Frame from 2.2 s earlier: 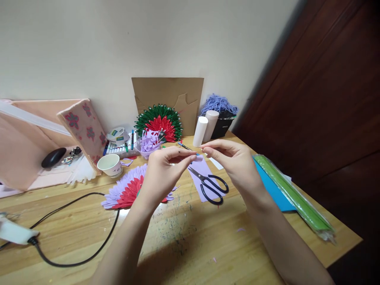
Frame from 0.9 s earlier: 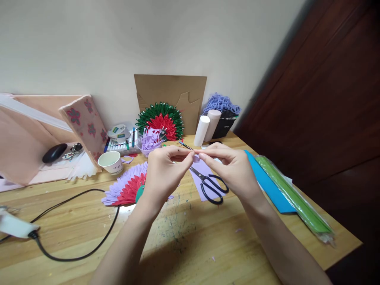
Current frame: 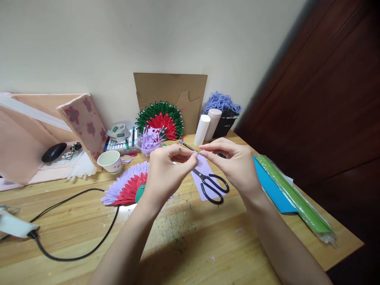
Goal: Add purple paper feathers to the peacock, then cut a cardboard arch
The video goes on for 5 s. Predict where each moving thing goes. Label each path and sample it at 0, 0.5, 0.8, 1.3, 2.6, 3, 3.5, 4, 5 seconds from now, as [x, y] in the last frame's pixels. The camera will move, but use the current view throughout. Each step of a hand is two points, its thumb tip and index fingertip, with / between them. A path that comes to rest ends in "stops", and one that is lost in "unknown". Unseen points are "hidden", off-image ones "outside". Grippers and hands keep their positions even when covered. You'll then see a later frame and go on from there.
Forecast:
small purple paper feather: [197, 154] [197, 158] [190, 158] [192, 154] [194, 155] [197, 158] [195, 157] [195, 155] [198, 153]
left hand: [196, 155]/[198, 157] [197, 159]/[199, 162] [189, 155]/[192, 155] [196, 154]/[194, 150] [195, 154]/[196, 154] [193, 158]/[194, 158] [195, 158]/[198, 158] [198, 158]/[200, 159] [199, 154]/[200, 153]
right hand: [202, 152]/[200, 148] [202, 155]/[198, 153] [208, 150]/[199, 151] [195, 153]/[195, 151] [198, 153]/[197, 153] [202, 157]/[202, 158] [200, 156]/[199, 158] [201, 156]/[201, 159] [201, 152]/[201, 152]

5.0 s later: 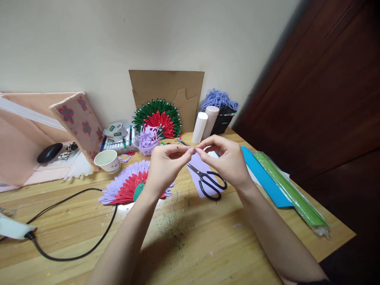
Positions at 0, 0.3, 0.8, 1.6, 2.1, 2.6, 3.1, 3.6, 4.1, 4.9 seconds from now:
left hand: [195, 151]/[196, 151] [197, 153]/[199, 152] [191, 151]/[197, 150] [196, 159]/[199, 156] [192, 159]/[195, 163] [189, 160]/[191, 164] [191, 161]/[193, 165] [197, 156]/[197, 157] [195, 154]/[196, 160] [194, 154]/[193, 157]
right hand: [197, 150]/[198, 150] [197, 151]/[199, 151] [196, 153]/[197, 154] [197, 154]/[198, 160] [200, 156]/[198, 158] [204, 154]/[201, 153] [200, 159]/[200, 160] [202, 153]/[203, 155] [201, 158]/[196, 160] [197, 154]/[198, 157]

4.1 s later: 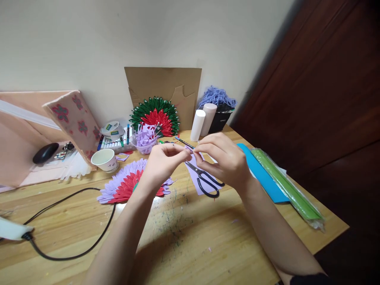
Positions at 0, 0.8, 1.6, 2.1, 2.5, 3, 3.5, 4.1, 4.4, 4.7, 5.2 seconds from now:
left hand: [192, 151]/[193, 157] [191, 152]/[190, 154] [178, 140]/[185, 140] [184, 141]/[185, 143] [186, 141]/[188, 145] [184, 139]/[185, 146] [186, 140]/[186, 148] [186, 145]/[184, 147] [183, 144]/[182, 150] [186, 145]/[183, 149] [184, 143]/[182, 143]
right hand: [198, 155]/[193, 157] [194, 152]/[195, 154] [197, 150]/[197, 155] [188, 153]/[186, 150] [190, 152]/[189, 153] [189, 153]/[189, 150] [195, 149]/[191, 152] [195, 150]/[189, 152] [192, 153]/[187, 154] stops

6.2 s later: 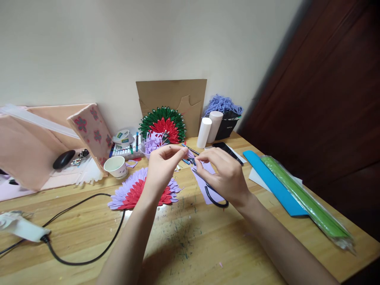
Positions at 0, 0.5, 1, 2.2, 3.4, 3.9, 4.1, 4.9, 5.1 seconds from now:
small purple paper feather: [191, 155] [190, 155] [188, 153] outside outside outside outside outside [56, 262]
white hot glue gun: [21, 227] [21, 227] [21, 227] [10, 242] outside outside [4, 278] [4, 250] [12, 240]
left hand: [188, 148]/[189, 153] [178, 145]/[179, 147] [186, 151]/[186, 151] outside outside outside outside outside [38, 277]/[43, 265]
right hand: [199, 161]/[197, 164] [200, 162]/[197, 165] [197, 163]/[192, 159] [29, 246]/[40, 227] outside outside outside [8, 268]/[19, 253] [69, 251]/[67, 252]

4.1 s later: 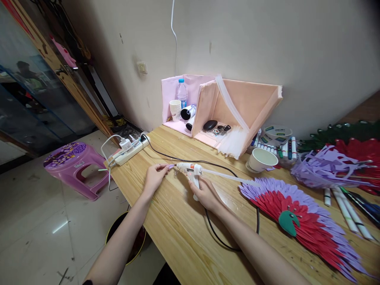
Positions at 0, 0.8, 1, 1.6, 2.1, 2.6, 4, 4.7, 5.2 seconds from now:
small purple paper feather: [170, 167] [186, 179] [236, 199] outside outside outside [360, 259] [354, 257] [355, 258]
white hot glue gun: [190, 172] [186, 155] [189, 153] stops
left hand: [171, 166]/[171, 167] [187, 179]/[185, 171] [241, 203]/[229, 192] outside [372, 270]/[368, 263] [369, 265]/[356, 262] [355, 249]/[353, 251] [356, 251]/[354, 253] [355, 251]/[356, 254]
right hand: [190, 180]/[188, 183] [189, 167]/[190, 163] [240, 198]/[233, 195] outside outside outside [363, 266]/[356, 260] [360, 263]/[359, 266] [359, 262]/[355, 262]

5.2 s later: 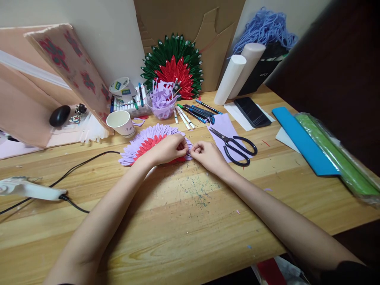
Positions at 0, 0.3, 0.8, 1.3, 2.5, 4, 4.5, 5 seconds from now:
purple and red paper peacock: [153, 146] [153, 146] [153, 146] [153, 146] [153, 146] [159, 150] [163, 152] [146, 154]
left hand: [185, 151]/[186, 151] [186, 150]/[187, 151] [186, 150]/[186, 151] [186, 150]/[186, 151] [188, 151]/[188, 153] [132, 148]/[127, 145] [143, 147]/[136, 152] [115, 164]/[124, 159]
right hand: [191, 153]/[191, 154] [191, 153]/[192, 154] [193, 152]/[192, 154] [191, 152]/[192, 155] [197, 149]/[196, 151] [202, 146]/[200, 148] [204, 147]/[197, 150] [208, 134]/[197, 134]

